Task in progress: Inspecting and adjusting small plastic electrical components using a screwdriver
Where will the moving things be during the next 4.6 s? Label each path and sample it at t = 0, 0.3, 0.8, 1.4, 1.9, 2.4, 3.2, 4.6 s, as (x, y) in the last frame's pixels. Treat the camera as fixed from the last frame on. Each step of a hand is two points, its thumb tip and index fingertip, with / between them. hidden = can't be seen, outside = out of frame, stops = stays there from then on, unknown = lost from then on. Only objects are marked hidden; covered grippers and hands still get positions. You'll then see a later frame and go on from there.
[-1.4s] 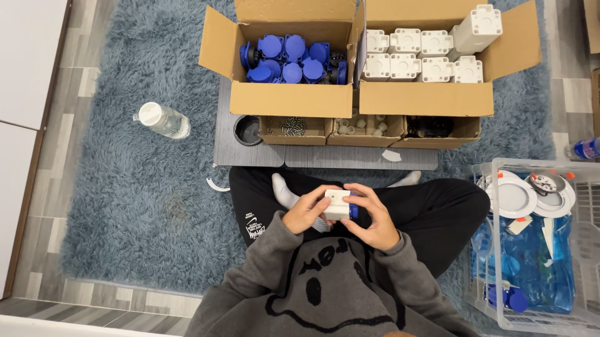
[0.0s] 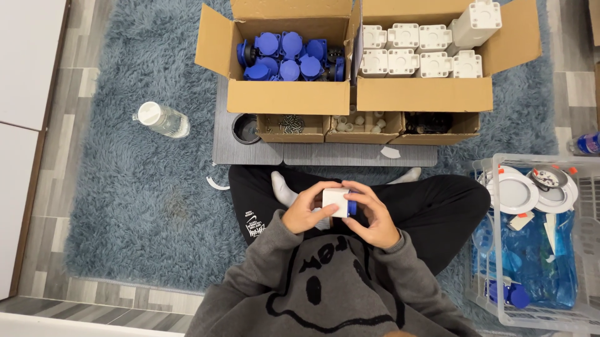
white socket box with blue cap: (338, 203) (342, 201) (342, 203) (342, 199) (345, 200) (341, 200) (342, 198) (469, 197)
left hand: (338, 206)/(341, 184) (343, 219)/(343, 189) (335, 205)/(337, 179) (340, 212)/(340, 185) (342, 218)/(342, 185) (335, 203)/(339, 182) (342, 217)/(341, 188) (340, 201)/(341, 186)
right hand: (342, 218)/(343, 193) (354, 207)/(351, 178) (344, 214)/(346, 187) (349, 211)/(347, 182) (349, 207)/(352, 181) (342, 216)/(343, 195) (352, 201)/(350, 179) (468, 205)/(484, 187)

